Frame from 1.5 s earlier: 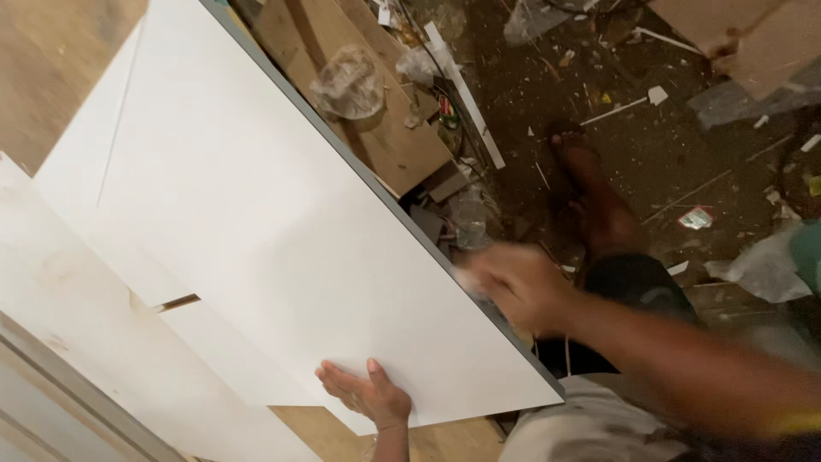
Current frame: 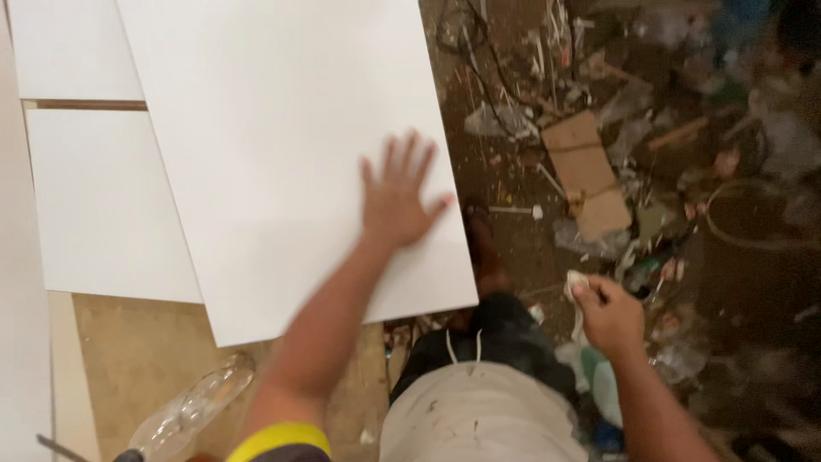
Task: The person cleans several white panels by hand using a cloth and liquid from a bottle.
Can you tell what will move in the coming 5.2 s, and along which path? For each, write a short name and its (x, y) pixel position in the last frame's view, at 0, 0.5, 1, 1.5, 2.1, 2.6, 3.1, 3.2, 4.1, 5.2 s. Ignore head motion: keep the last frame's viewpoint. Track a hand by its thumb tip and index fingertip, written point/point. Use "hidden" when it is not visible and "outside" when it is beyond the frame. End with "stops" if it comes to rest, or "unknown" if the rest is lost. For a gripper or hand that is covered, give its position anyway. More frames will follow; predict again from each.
white and grey-green panel: (295, 128) (304, 182) (341, 162) (322, 145) (313, 102) (303, 129) outside (133, 42) (251, 172) (251, 172)
small white cloth: (575, 293) (583, 271) (535, 290) (474, 314) (479, 304) (507, 322) (522, 310) (523, 308) (545, 290) (523, 303)
clear plastic bottle with black cap: (190, 411) (190, 411) (190, 411) (190, 411) (190, 411) (190, 411) (190, 411) (190, 411) (190, 411) (253, 358)
left hand: (454, 202)/(433, 145) outside (226, 126)/(180, 119) (285, 287)/(225, 300) (331, 266)/(288, 238) (470, 326)/(460, 253) (304, 201)/(296, 142) (195, 234)/(202, 161) (293, 336)/(299, 341) (293, 364)/(256, 343)
right hand: (572, 289)/(581, 284) (577, 256)/(585, 271) unknown

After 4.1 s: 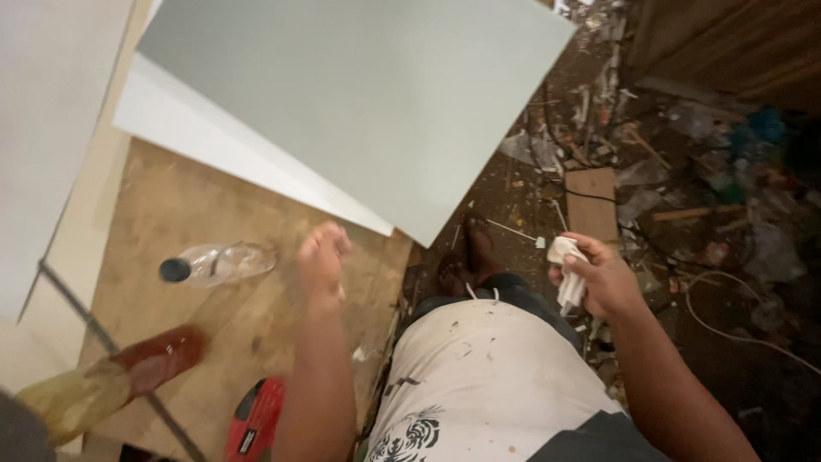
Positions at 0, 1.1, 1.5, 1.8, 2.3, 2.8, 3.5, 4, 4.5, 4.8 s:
small white cloth: (568, 269) (540, 282) (536, 287) (536, 287) (538, 297) (539, 298) (539, 286) stops
clear plastic bottle with black cap: (221, 264) (305, 230) (339, 246) (337, 236) (356, 215) (376, 193) (271, 193) (291, 217) (311, 237) (244, 196)
left hand: (339, 231)/(342, 237) (332, 253)/(302, 227) (351, 274)/(324, 245) (329, 253)/(317, 229) (361, 234)/(333, 213) (384, 214)/(352, 199) (286, 215)/(256, 205) (307, 236)/(276, 223) (313, 250)/(300, 249) (262, 218)/(233, 217)
right hand: (564, 259)/(564, 239) (536, 268)/(539, 255) (537, 274)/(536, 256) (534, 275)/(532, 257) (538, 284)/(536, 267) (538, 285)/(536, 268) (538, 274)/(537, 258) stops

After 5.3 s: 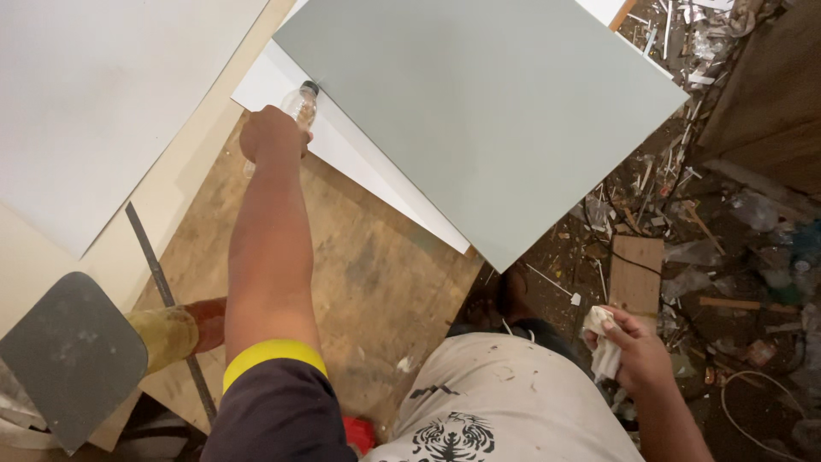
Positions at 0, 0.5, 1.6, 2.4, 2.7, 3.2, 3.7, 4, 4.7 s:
small white cloth: (602, 339) (607, 331) (622, 293) (628, 284) (631, 281) (640, 294) (639, 308) (640, 311) (647, 328)
clear plastic bottle with black cap: (293, 118) (281, 94) outside outside outside outside outside outside (481, 6)
left hand: (306, 139)/(282, 133) (301, 113)/(270, 111) outside outside outside outside outside (426, 5)/outside (469, 33)/(456, 18)
right hand: (606, 325)/(600, 311) (609, 311)/(603, 301) (632, 284)/(621, 279) unknown

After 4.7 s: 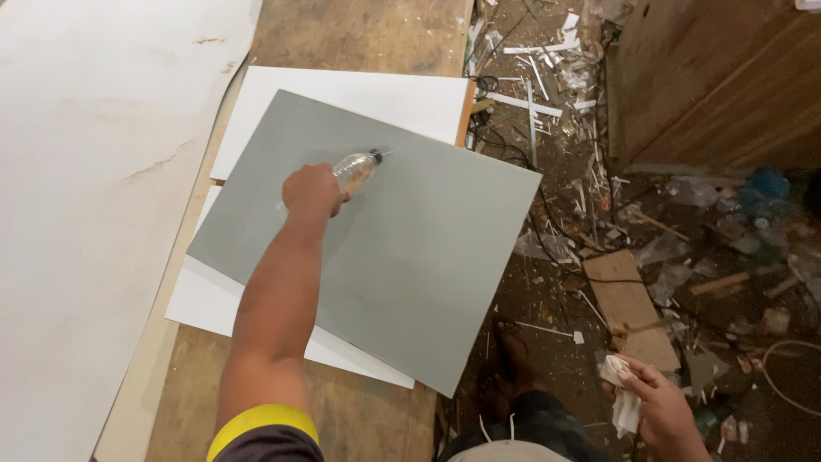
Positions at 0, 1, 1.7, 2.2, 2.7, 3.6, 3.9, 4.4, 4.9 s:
small white cloth: (621, 388) (624, 399) (623, 401) (628, 412) (616, 405) (610, 409) (612, 404) (609, 398) (605, 391)
clear plastic bottle with black cap: (344, 177) (410, 204) (422, 222) (430, 222) (386, 328) (237, 337) (211, 320) (206, 305) (296, 316)
left hand: (343, 200)/(328, 193) (414, 220)/(392, 211) (423, 240)/(402, 229) (430, 243)/(413, 228) (378, 357)/(367, 330) (231, 367)/(213, 368) (212, 344)/(193, 342) (212, 328)/(189, 326) (289, 343)/(269, 341)
right hand: (623, 370)/(614, 357) (627, 383)/(618, 368) (625, 389)/(618, 371) (628, 401)/(626, 380) (615, 398)/(612, 378) (607, 391)/(602, 373) (608, 387)/(603, 371) (604, 379)/(599, 364) (603, 377)/(598, 361)

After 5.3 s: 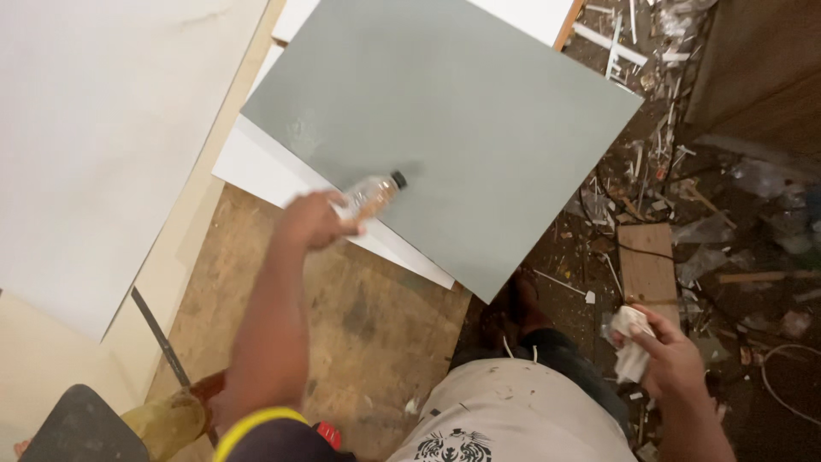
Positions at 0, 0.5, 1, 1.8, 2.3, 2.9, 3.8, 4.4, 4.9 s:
small white cloth: (630, 339) (529, 286) (522, 306) (564, 344) (555, 263) (501, 241) (488, 256) (468, 246) (478, 263)
clear plastic bottle with black cap: (362, 203) (443, 294) (463, 297) (512, 332) (280, 303) stops
left hand: (364, 234)/(345, 205) (439, 320)/(425, 285) (444, 321)/(431, 280) (494, 360)/(477, 312) (321, 288)/(275, 289) (340, 307)/(298, 321) (368, 236)/(334, 240) stops
right hand: (632, 327)/(633, 308) (523, 276)/(524, 253) (519, 290)/(513, 270) (560, 324)/(552, 301) (550, 257)/(554, 245) (507, 248)/(504, 239) (497, 265)/(487, 262) (483, 258)/(472, 256) (485, 266)/(475, 265)

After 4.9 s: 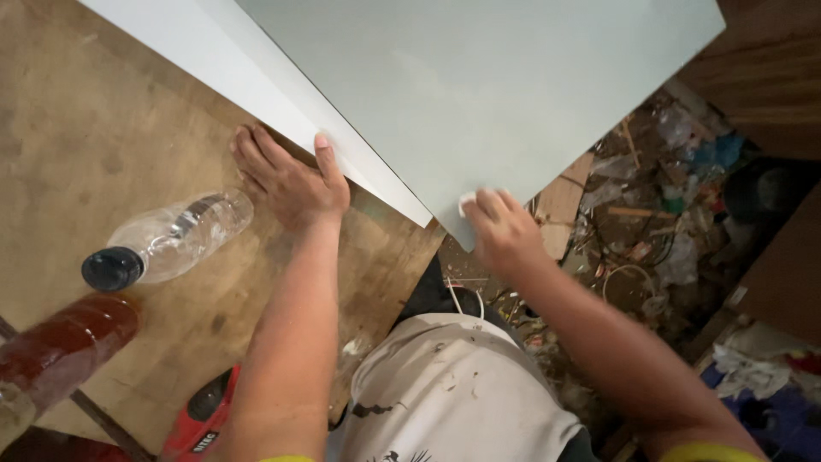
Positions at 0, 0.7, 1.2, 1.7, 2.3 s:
small white cloth: (467, 203) (469, 196) (460, 152) (443, 220) (410, 180)
right hand: (475, 209)/(463, 205) (481, 203)/(464, 195) (473, 189)/(463, 189) (446, 236)/(438, 229) (418, 198)/(409, 192)

